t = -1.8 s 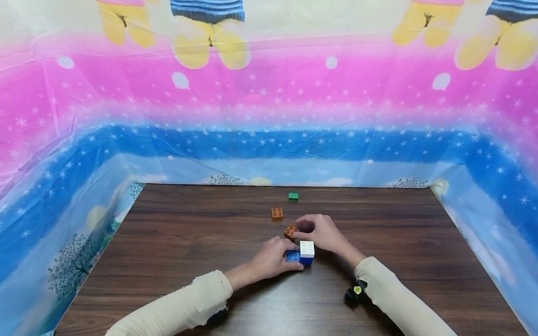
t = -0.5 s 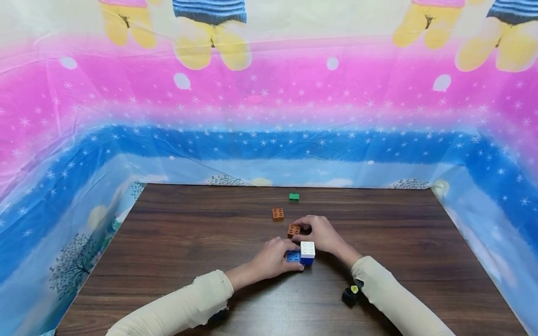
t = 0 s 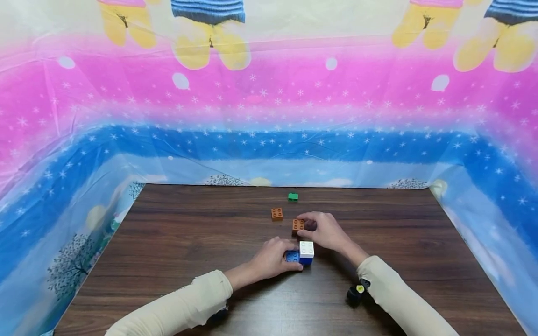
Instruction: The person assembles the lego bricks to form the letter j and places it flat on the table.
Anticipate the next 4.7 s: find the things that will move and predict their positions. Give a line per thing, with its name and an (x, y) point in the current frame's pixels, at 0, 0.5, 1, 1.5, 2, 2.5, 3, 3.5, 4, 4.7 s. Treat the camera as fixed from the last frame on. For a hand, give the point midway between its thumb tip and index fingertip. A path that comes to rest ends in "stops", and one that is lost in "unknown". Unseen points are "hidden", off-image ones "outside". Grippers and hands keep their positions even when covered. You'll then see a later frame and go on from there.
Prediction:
orange square lego brick: (298, 226) (301, 223) (304, 226) (306, 232) (308, 239) (307, 244) stops
right hand: (291, 222) (294, 220) (296, 223) (298, 229) (299, 235) (299, 239) (298, 240) (299, 242) (298, 243) (303, 225)

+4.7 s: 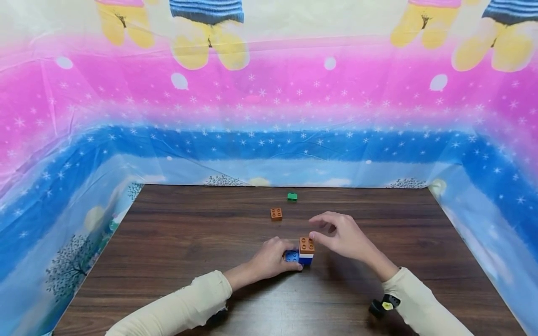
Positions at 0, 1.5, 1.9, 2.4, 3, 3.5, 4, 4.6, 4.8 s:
orange square lego brick: (276, 214) (276, 214) (276, 214) (276, 214) (279, 213) (284, 208) (288, 210) (296, 220) (299, 224)
right hand: (302, 225) (279, 209) (273, 210) (271, 211) (273, 210) (277, 206) (282, 208) (289, 218) (292, 222)

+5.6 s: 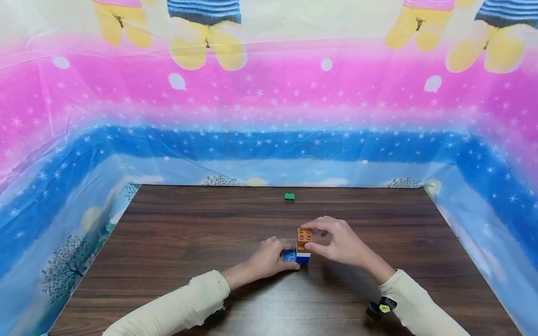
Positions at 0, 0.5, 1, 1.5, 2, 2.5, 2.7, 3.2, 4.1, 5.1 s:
orange square lego brick: (303, 249) (303, 249) (303, 249) (303, 249) (303, 249) (303, 249) (303, 249) (303, 250) (302, 226) (297, 219)
orange square lego brick: (304, 235) (305, 239) (305, 240) (306, 240) (305, 239) (305, 239) (305, 239) (305, 240) (302, 217) (298, 212)
blue, white and orange lego assembly: (297, 257) (297, 257) (297, 257) (297, 257) (297, 257) (297, 257) (297, 257) (296, 258) (295, 249) (293, 243)
left hand: (294, 253) (294, 252) (294, 252) (294, 253) (294, 253) (292, 252) (285, 250) (276, 250) (275, 241) (273, 235)
right hand: (296, 233) (297, 236) (297, 237) (297, 238) (297, 237) (299, 239) (299, 239) (299, 239) (297, 214) (292, 213)

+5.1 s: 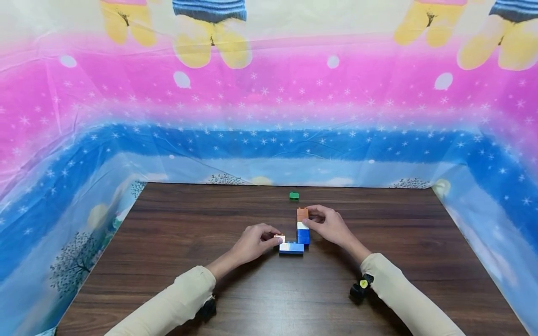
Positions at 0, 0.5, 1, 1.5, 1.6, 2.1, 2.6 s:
right hand: (297, 212) (297, 214) (297, 213) (300, 203) (300, 201) (292, 192) (290, 195)

